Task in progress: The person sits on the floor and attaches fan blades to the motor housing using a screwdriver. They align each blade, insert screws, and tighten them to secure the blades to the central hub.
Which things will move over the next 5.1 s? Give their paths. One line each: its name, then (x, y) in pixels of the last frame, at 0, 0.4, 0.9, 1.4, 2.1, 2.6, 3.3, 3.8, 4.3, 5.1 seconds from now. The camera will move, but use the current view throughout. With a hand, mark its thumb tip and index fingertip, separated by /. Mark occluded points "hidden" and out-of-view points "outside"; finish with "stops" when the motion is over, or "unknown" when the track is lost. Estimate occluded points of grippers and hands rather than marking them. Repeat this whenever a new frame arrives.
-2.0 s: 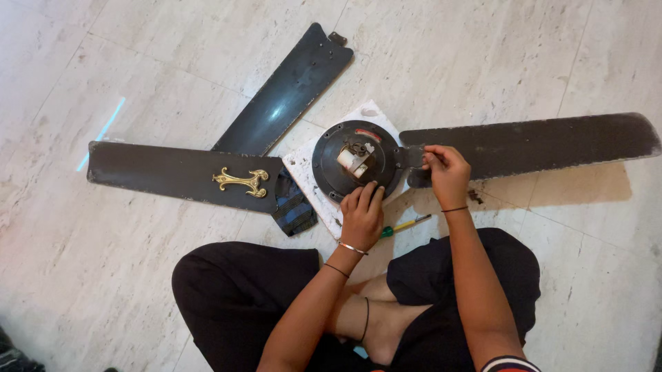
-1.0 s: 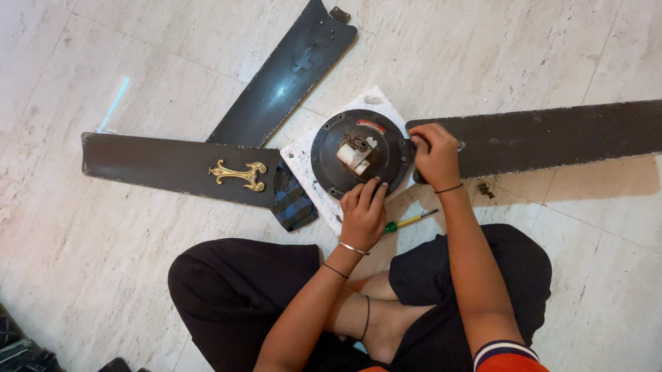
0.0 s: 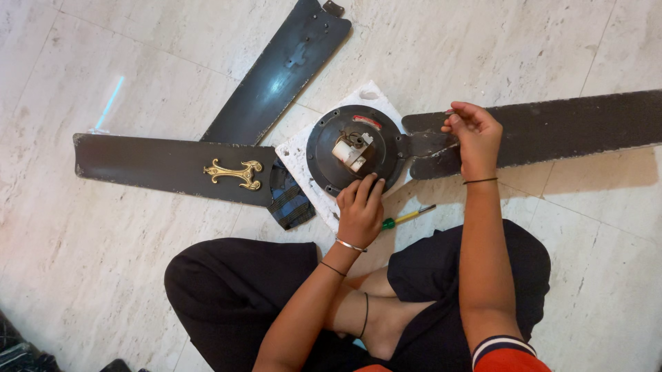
green-handled screwdriver: (403, 218) (403, 218) (403, 218) (403, 218) (403, 218) (403, 218) (403, 218) (403, 218) (403, 218) (401, 234)
small dark screw: (449, 112) (399, 136) (399, 137) (399, 137) (397, 138) stops
left hand: (377, 201)/(381, 181) (378, 201)/(381, 181) (378, 202)/(382, 181) (377, 203)/(381, 182) (377, 202)/(380, 182) (376, 204)/(379, 183) (376, 204)/(379, 184) (377, 204)/(381, 184) (376, 217)/(380, 197) (355, 236)/(357, 227)
right hand: (451, 115)/(450, 105) (408, 136)/(403, 129) (406, 138)/(400, 135) (403, 136)/(400, 135) (398, 139)/(402, 140) (400, 137)/(396, 135) (399, 141)/(394, 139) (400, 139)/(399, 141) (421, 163)/(420, 156) (405, 242)/(396, 225)

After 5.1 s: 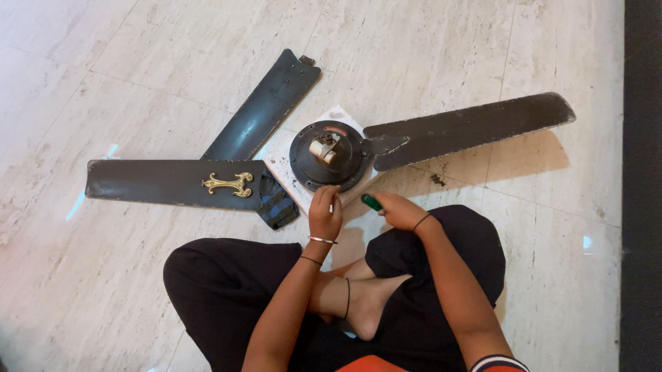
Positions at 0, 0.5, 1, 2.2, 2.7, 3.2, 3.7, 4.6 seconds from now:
green-handled screwdriver: (376, 207) (400, 101) (391, 100) (376, 98) (370, 102) (369, 101) (377, 100) (370, 101)
left hand: (336, 197)/(337, 188) (352, 185)/(353, 174) (358, 184)/(360, 172) stops
right hand: (380, 212)/(371, 198) (400, 102)/(406, 81) (389, 101)/(408, 90) (367, 106)/(373, 97) (362, 109)/(364, 102) (364, 109)/(365, 101) (368, 106)/(373, 101) (362, 109)/(365, 102)

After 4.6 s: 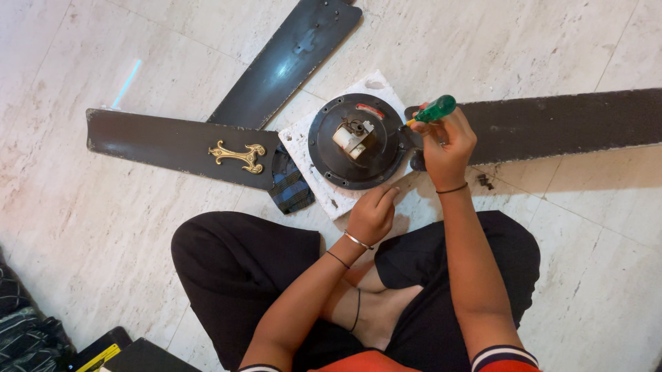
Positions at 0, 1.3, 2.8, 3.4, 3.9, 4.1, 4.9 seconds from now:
green-handled screwdriver: (428, 114) (419, 95) hidden (435, 111) (435, 110) (436, 108) (440, 101)
left hand: (390, 201)/(397, 190) (438, 92)/(416, 110) (474, 70)/(448, 102) (479, 85)/(457, 111) (479, 83)/(456, 111) (474, 72)/(441, 103) (486, 92)/(465, 77)
right hand: (414, 119)/(420, 111) (444, 122)/(450, 104) (411, 121)/(419, 117) (412, 122)/(422, 107) (410, 120)/(415, 116) (414, 121)/(416, 123) (412, 119)/(422, 112)

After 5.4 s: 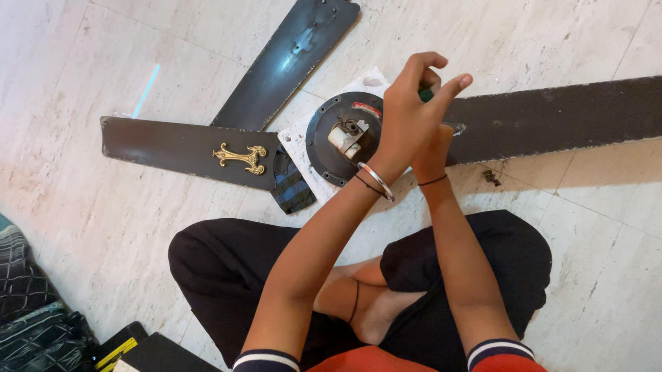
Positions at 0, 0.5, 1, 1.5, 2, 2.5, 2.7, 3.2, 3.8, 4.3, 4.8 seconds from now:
green-handled screwdriver: (425, 95) (424, 90) (423, 85) (429, 98) (439, 99) hidden hidden hidden hidden hidden hidden
left hand: (466, 80)/(443, 66) (472, 84)/(450, 87) (459, 65)/(442, 87) (463, 83)/(450, 75) (472, 99)/(454, 75) (444, 101)/(416, 106) (426, 113)/(423, 102) (427, 124)/(432, 114) (435, 124)/(433, 120) (451, 111)/(420, 118) (442, 118)/(420, 110)
right hand: (404, 120)/(411, 118) (406, 119)/(410, 117) (402, 124)/(407, 117) (402, 119)/(410, 114) (406, 117)/(420, 106) (400, 114)/(420, 100) (402, 113)/(409, 108) (403, 123)/(407, 117) (404, 121)/(411, 109) (412, 114)/(417, 118) (406, 120)/(414, 119)

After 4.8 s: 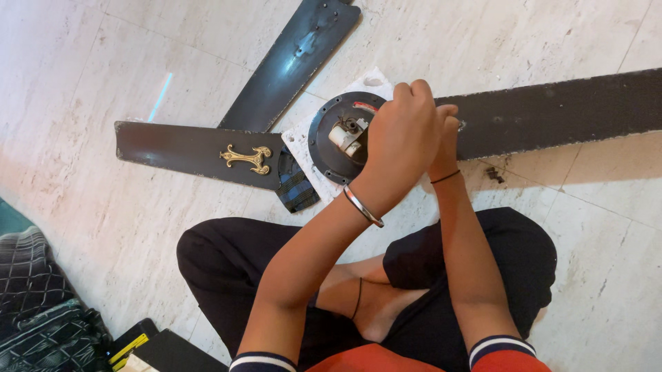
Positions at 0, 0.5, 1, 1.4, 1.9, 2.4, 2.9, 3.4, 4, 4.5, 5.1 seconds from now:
green-handled screwdriver: hidden hidden (398, 104) (462, 87) (502, 161) (520, 123) (449, 170) (438, 188) (483, 168) (470, 167) (491, 141)
round black fan motor housing: (355, 138) (355, 138) (355, 138) (355, 138) (366, 136) (378, 128) (386, 125) (396, 125) (408, 109) (417, 98) (415, 80)
white square foam block: (353, 143) (353, 143) (353, 143) (353, 143) (362, 141) (372, 134) (382, 132) (392, 132) (406, 116) (414, 108) (413, 93)
plain dark brown fan blade: (545, 115) (545, 115) (545, 115) (545, 115) (538, 112) (514, 60) (516, 34) (538, 34) (467, 25) (436, 14) (407, 3)
dark fan blade with gold ornament: (199, 152) (199, 152) (199, 152) (199, 152) (199, 152) (199, 152) (199, 152) (199, 152) (199, 152) (199, 152) (184, 164)
left hand: (441, 115)/(420, 108) (444, 73)/(419, 115) (433, 80)/(401, 112) (329, 167)/(314, 147) (325, 181)/(303, 162) (344, 184)/(328, 158) (334, 169)/(309, 145) (346, 171)/(321, 147) (360, 178)/(345, 156) (373, 208)/(367, 164) (291, 179)/(264, 178)
right hand: (408, 118)/(416, 118) (402, 120)/(411, 112) (403, 121)/(401, 109) (435, 108)/(432, 110) (469, 158)/(475, 165) (476, 124)/(489, 127) (423, 178)/(432, 179) (400, 203)/(417, 197) (443, 175)/(460, 176) (432, 164)/(448, 167) (450, 140)/(469, 147)

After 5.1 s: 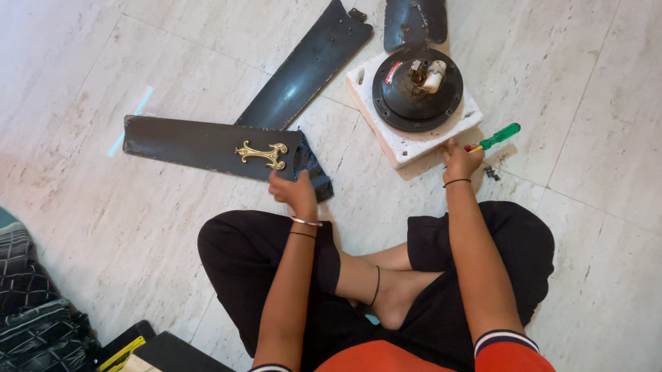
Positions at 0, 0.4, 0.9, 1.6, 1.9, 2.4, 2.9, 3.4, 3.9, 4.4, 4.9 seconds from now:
green-handled screwdriver: (484, 145) (426, 174) (369, 204) (365, 200) stops
dark fan blade with gold ornament: (214, 148) (214, 161) (212, 175) (425, 143) (530, 187) (606, 190) (613, 155) (620, 135) (600, 105) (593, 103) (592, 120)
left hand: (304, 174)/(279, 173) (282, 174)/(280, 182) (289, 186)/(274, 179) (377, 235)/(372, 218) (388, 249)/(398, 238) (440, 265)/(454, 260) (400, 185)/(411, 175) (408, 165)/(418, 154) stops
right hand: (451, 140)/(468, 147) (407, 188)/(415, 197) (369, 227)/(383, 220) (362, 230)/(392, 203) (421, 221)/(448, 204) (495, 192)/(512, 186) (572, 157)/(578, 155) (557, 152)/(565, 155) (543, 134)/(553, 134) (526, 130)/(542, 134) (521, 141)/(530, 143)

